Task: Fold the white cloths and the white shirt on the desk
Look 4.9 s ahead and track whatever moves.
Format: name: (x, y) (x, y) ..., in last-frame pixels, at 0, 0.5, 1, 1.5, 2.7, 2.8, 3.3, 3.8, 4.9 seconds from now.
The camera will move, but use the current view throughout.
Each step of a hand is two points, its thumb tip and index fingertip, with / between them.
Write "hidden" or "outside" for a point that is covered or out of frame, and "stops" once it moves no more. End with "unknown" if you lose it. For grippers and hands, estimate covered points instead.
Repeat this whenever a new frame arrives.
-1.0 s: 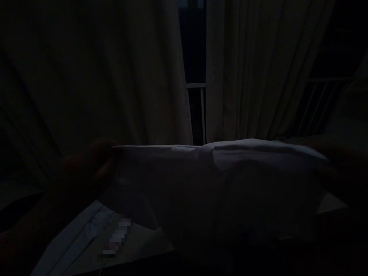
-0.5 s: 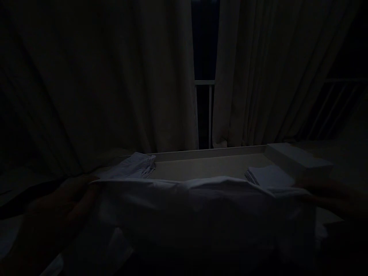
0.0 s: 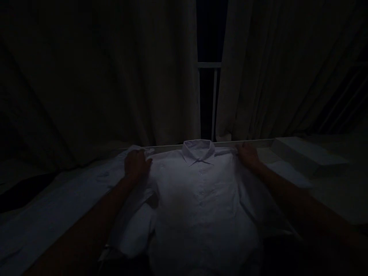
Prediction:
white collared shirt: (201, 215) (202, 224) (206, 227) (206, 225) (207, 228) (207, 228) (205, 227) (204, 228) (209, 225)
left hand: (154, 159)/(147, 155) (186, 213)/(182, 201) (183, 215)/(179, 205) (186, 192)/(181, 185) (188, 195)/(181, 187) (189, 196)/(183, 187) (188, 195)/(184, 187) (187, 195)/(180, 187) (188, 196)/(184, 189)
right hand: (239, 153)/(237, 151) (228, 206)/(225, 197) (258, 211)/(253, 204) (236, 200)/(230, 194) (223, 190)/(223, 186) (223, 188)/(223, 187) (192, 178)/(187, 175) (196, 175)/(194, 171) (232, 187)/(233, 183)

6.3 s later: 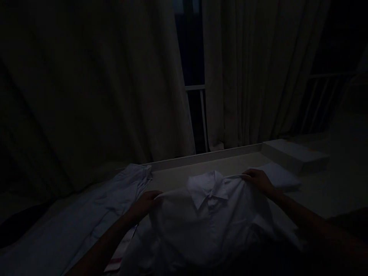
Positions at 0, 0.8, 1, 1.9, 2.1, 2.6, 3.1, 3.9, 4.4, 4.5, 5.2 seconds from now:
white collared shirt: (210, 234) (215, 255) (215, 255) (209, 230) (206, 223) (208, 236) (210, 232) stops
left hand: (165, 198)/(166, 201) (153, 187)/(153, 192) (148, 186)/(149, 186) (149, 170)/(148, 170) (166, 186)/(166, 189) (177, 200)/(174, 203) (178, 197)/(174, 201) stops
right hand: (243, 176)/(243, 177) (253, 171)/(254, 173) (254, 173)/(256, 174) (248, 156)/(248, 160) (232, 173)/(233, 174) (229, 190)/(233, 192) (226, 185)/(231, 188) stops

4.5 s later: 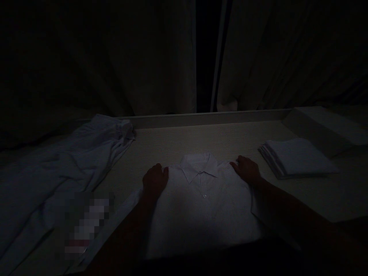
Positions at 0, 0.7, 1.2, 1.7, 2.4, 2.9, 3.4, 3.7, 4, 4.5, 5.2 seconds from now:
left hand: (166, 168)/(162, 171) (166, 168)/(161, 170) (206, 178)/(201, 182) (201, 176)/(200, 177) (199, 172)/(196, 173) (197, 172)/(196, 172) (196, 170)/(195, 171) (195, 171)/(194, 171) (199, 173)/(197, 170) (198, 170)/(197, 171) (196, 172)/(196, 171)

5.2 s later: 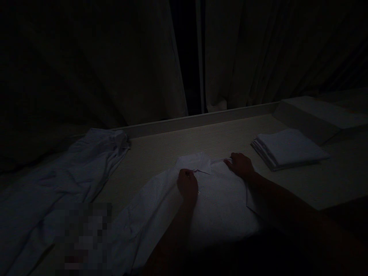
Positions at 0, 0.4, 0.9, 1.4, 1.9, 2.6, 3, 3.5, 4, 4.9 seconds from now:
left hand: (190, 173)/(191, 173) (193, 175)/(192, 172) (193, 172)/(192, 173) (194, 180)/(193, 177) (166, 199)/(163, 185) (169, 197)/(165, 182) (170, 196)/(166, 181) (169, 195)/(166, 181) (172, 191)/(167, 178) (171, 192)/(168, 179)
right hand: (226, 160)/(232, 160) (226, 160)/(232, 160) (226, 160)/(232, 160) (226, 160)/(232, 160) (230, 166)/(237, 168) (229, 165)/(235, 167) (229, 165)/(235, 167) (229, 164)/(236, 167) (228, 164)/(235, 166) (209, 156)/(207, 155)

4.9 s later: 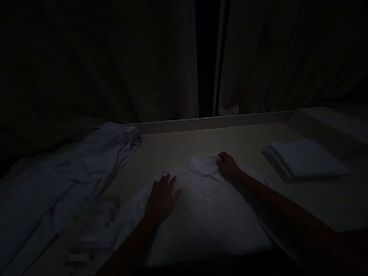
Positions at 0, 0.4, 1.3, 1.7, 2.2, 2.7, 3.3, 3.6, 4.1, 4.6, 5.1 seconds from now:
right hand: (219, 159)/(217, 158) (219, 163)/(216, 161) (216, 157)/(216, 161) (216, 157)/(219, 159) (217, 154)/(220, 158) (221, 159)/(220, 151) (217, 161)/(215, 157) (219, 161)/(216, 156) (223, 159)/(222, 154) (220, 177)/(219, 165) (230, 181)/(232, 169)

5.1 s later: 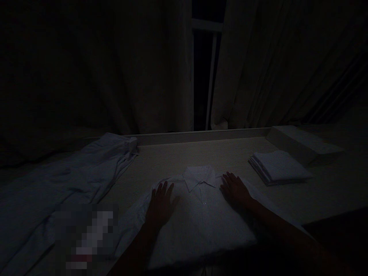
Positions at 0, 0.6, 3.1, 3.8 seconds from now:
left hand: (178, 198)/(173, 185) (177, 180)/(176, 177) unknown

